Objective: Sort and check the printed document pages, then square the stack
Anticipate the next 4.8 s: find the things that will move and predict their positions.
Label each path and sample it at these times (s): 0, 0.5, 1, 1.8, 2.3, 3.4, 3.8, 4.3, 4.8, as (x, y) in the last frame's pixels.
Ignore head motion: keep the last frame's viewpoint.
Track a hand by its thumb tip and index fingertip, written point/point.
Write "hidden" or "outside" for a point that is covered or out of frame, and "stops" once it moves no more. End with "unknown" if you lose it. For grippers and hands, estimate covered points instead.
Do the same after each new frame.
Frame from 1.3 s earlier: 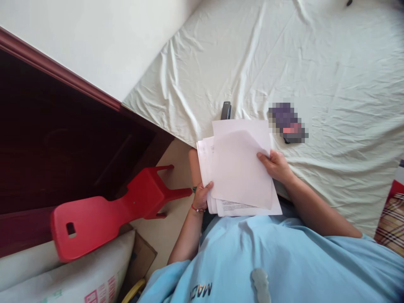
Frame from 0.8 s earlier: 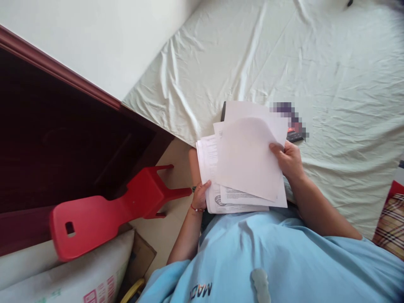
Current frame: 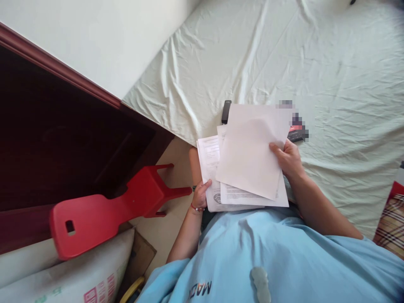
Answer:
stack of printed pages: (218, 175) (217, 175) (227, 173) (231, 171) stops
blank white sheet of paper: (254, 151) (254, 149) (246, 159) (238, 166) (243, 165) (271, 141) (273, 142) (276, 143) (278, 143)
right hand: (270, 143)/(269, 141) (271, 143)/(270, 145) (262, 151)/(263, 158) (253, 158)/(254, 160) (260, 152)/(263, 159) (285, 138)/(285, 137) stops

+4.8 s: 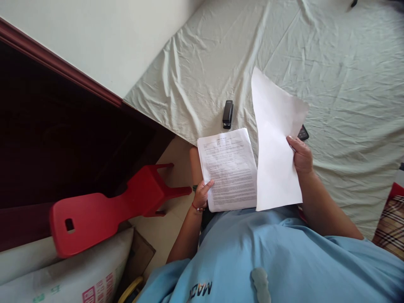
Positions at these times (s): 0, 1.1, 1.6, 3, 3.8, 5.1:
stack of printed pages: (229, 170) (230, 170) (229, 170) (229, 172) (229, 172) (235, 182)
blank white sheet of paper: (278, 143) (279, 143) (279, 143) (242, 168) (230, 172) (235, 182)
right hand: (286, 138)/(284, 135) (287, 138)/(283, 136) (287, 138)/(284, 135) (257, 153)/(265, 159) (251, 151)/(251, 140) (211, 142)/(216, 144)

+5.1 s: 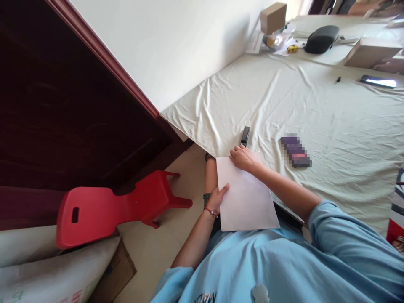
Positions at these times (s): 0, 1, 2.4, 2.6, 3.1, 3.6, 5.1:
stack of printed pages: (246, 194) (246, 193) (253, 195) (253, 194) (255, 196) (259, 183) (259, 180)
blank white sheet of paper: (246, 194) (246, 193) (253, 195) (253, 194) (255, 196) (259, 183) (259, 180)
left hand: (230, 184)/(231, 185) (233, 183)/(229, 173) (229, 171)/(230, 176) (229, 170)/(230, 175) (234, 170)/(237, 174) (241, 177)/(244, 184) (240, 182)/(242, 190)
right hand: (229, 156)/(232, 158) (229, 155)/(226, 156) (235, 155)/(238, 159) (235, 154)/(238, 159) (239, 155)/(242, 161) (249, 145)/(249, 150) (251, 145)/(241, 139)

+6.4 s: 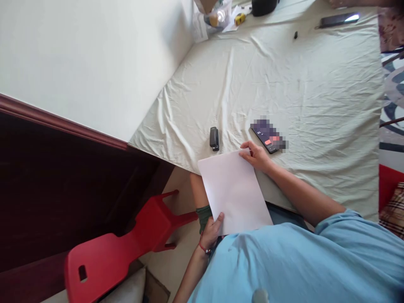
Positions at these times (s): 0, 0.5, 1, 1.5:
stack of printed pages: (234, 192) (224, 183) (227, 182) (228, 182)
blank white sheet of paper: (234, 192) (224, 183) (227, 182) (228, 182)
left hand: (224, 212)/(227, 212) (220, 206)/(224, 211) (221, 211)/(224, 212) (222, 211)/(224, 222)
right hand: (241, 153)/(241, 149) (236, 159)/(237, 161) (237, 159)/(239, 160) (237, 155)/(241, 157)

